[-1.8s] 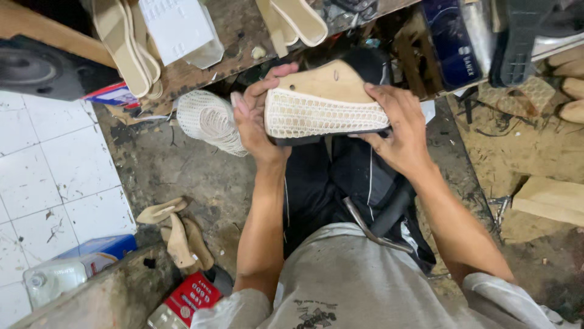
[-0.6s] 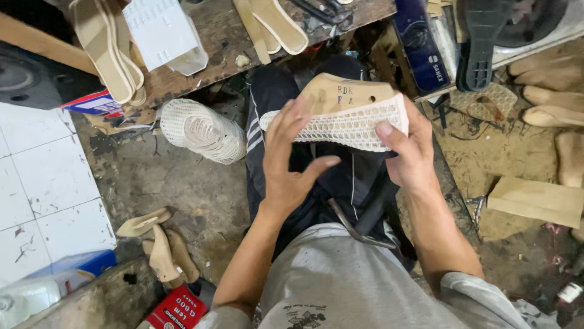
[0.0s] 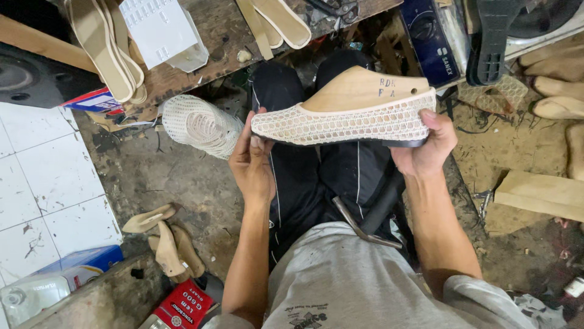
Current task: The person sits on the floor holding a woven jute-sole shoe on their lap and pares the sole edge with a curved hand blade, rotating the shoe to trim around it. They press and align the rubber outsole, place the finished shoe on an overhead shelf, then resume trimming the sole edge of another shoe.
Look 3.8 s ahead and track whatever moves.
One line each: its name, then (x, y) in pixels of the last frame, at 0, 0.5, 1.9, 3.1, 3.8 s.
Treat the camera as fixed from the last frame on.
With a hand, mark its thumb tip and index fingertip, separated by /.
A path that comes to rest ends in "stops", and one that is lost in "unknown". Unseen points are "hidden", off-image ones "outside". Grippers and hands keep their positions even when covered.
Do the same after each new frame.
white mesh shoe on wooden last with black sole: (347, 114) (347, 113) (341, 101) (332, 122) (314, 149)
left hand: (256, 137)/(251, 115) (256, 136)/(252, 114) (247, 130)/(256, 104) (238, 123)/(247, 90) (254, 125)/(270, 103)
right hand: (431, 113)/(405, 88) (430, 113)/(405, 87) (424, 92)/(393, 69) (389, 166)/(371, 115) (340, 187)/(340, 172)

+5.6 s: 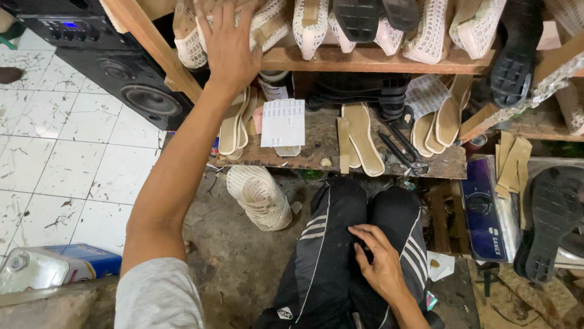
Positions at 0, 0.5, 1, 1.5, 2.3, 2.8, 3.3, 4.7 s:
white mesh shoe on wooden last with black sole: (210, 26) (224, 45) stops
white mesh shoe on wooden last with tan insole: (270, 23) (273, 20) hidden hidden (358, 216) (364, 246) stops
black rubber outsole: (552, 219) (552, 219) (552, 219) (552, 219) (552, 219) (552, 219) (562, 231) (518, 226)
left hand: (264, 44)/outside (283, 39)/outside unknown
right hand: (356, 246)/(351, 228) (357, 248)/(351, 232) (356, 250)/(349, 235) (359, 252)/(354, 237) (385, 251)/(382, 218) (471, 243)/(472, 231) (560, 232)/(570, 218) (562, 227)/(493, 194)

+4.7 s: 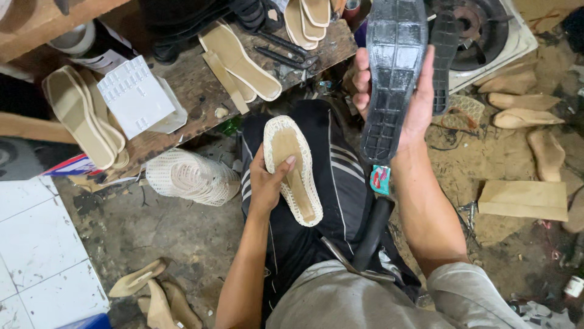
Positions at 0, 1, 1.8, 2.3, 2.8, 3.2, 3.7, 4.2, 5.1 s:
white mesh shoe on wooden last with tan insole: (292, 170) (206, 175) (222, 180) (296, 180) (293, 180) (284, 189) (284, 189) (295, 182) (218, 178)
black rubber outsole: (392, 73) (438, 73) (423, 68) (374, 148) stops
black rubber outsole: outside outside outside outside outside (231, 76) (248, 124) (367, 125) (302, 157)
left hand: (292, 159)/(285, 139) (192, 164)/(171, 141) (210, 170)/(193, 149) (282, 151)/(275, 128) (279, 152)/(270, 127) (218, 110)/(208, 72) (198, 103)/(249, 66) (290, 136)/(271, 108) (215, 147)/(188, 132)
right hand: (435, 50)/(369, 51) (443, 59)/(457, 47) (416, 19)/(424, 12) outside outside (322, 134)/(310, 89) (289, 195)/(333, 131) (363, 137)/(369, 111) (320, 157)/(310, 137)

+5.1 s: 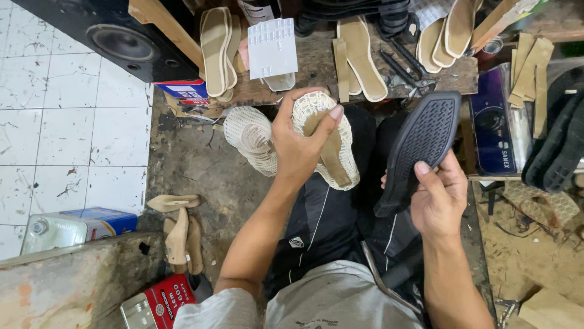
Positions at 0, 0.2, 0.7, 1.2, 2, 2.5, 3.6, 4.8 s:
white mesh shoe on wooden last with tan insole: (327, 140) (330, 139) (333, 138) (336, 109) (332, 112) (334, 114) (303, 135) (300, 125)
black rubber outsole: (418, 151) (408, 151) (398, 149) (354, 153) (353, 153) (352, 155) (309, 152) (313, 124)
left hand: (338, 114)/(323, 93) (340, 110)/(325, 90) (330, 101)/(327, 86) (352, 128)/(348, 86) (351, 123)/(348, 94) (350, 124)/(347, 99) (290, 114)/(298, 97) (277, 77)/(283, 69)
right hand: (418, 165)/(417, 145) (409, 165)/(404, 145) (399, 164)/(394, 143) (366, 157)/(356, 144) (363, 156)/(354, 142) (361, 158)/(352, 145) (324, 175)/(326, 185) (324, 130)/(325, 149)

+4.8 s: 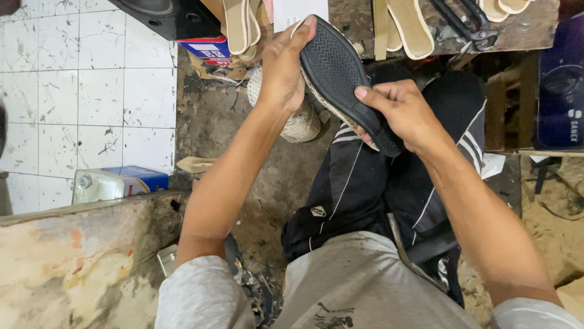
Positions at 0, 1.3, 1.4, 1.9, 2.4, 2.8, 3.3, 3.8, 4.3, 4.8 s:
white mesh shoe on wooden last with tan insole: (330, 84) (342, 101) (352, 98) (373, 103) (394, 87) (422, 98) (420, 158) (420, 147) (424, 146) (424, 141)
black rubber outsole: (345, 84) (345, 113) (356, 113) (376, 123) (400, 108) (418, 117) (425, 182) (409, 187) (413, 180) (415, 173)
left hand: (306, 27)/(314, 16) (359, 107)/(337, 65) (373, 111)/(350, 70) (390, 133)/(367, 85) (412, 110)/(380, 56) (410, 106)/(386, 77) (385, 211)/(377, 167) (410, 182)/(405, 156) (409, 179)/(401, 155) (411, 173)/(403, 150)
right hand: (358, 89)/(357, 112) (365, 134)/(363, 153) (373, 136)/(366, 150) (388, 144)/(378, 153) (405, 128)/(388, 138) (455, 160)/(470, 137) (441, 176)/(513, 134) (420, 188)/(444, 156) (419, 186)/(443, 158) (420, 176)/(448, 138)

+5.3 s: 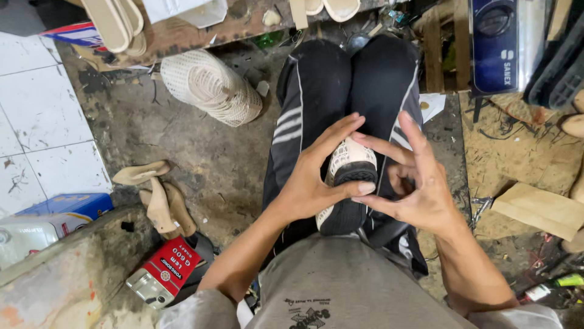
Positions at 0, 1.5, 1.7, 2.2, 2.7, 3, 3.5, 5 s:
white mesh shoe on wooden last with tan insole: (349, 163) (360, 153) (358, 150) (346, 121) (334, 117) (336, 113) (342, 108) (329, 114)
black rubber outsole: (350, 194) (365, 188) (357, 186) (342, 151) (331, 142) (334, 140) (343, 133) (371, 134)
left hand: (366, 189)/(359, 124) (387, 196)/(393, 168) (376, 184)/(370, 161) (332, 161)/(322, 128) (318, 150)/(304, 121) (329, 149)/(313, 121) (323, 138)/(309, 120) (375, 137)/(372, 103)
right hand: (361, 200)/(406, 112) (382, 179)/(404, 172) (371, 183)/(424, 149) (342, 160)/(349, 144) (342, 149)/(348, 127) (346, 144)/(352, 129) (352, 139)/(369, 119) (396, 136)/(418, 120)

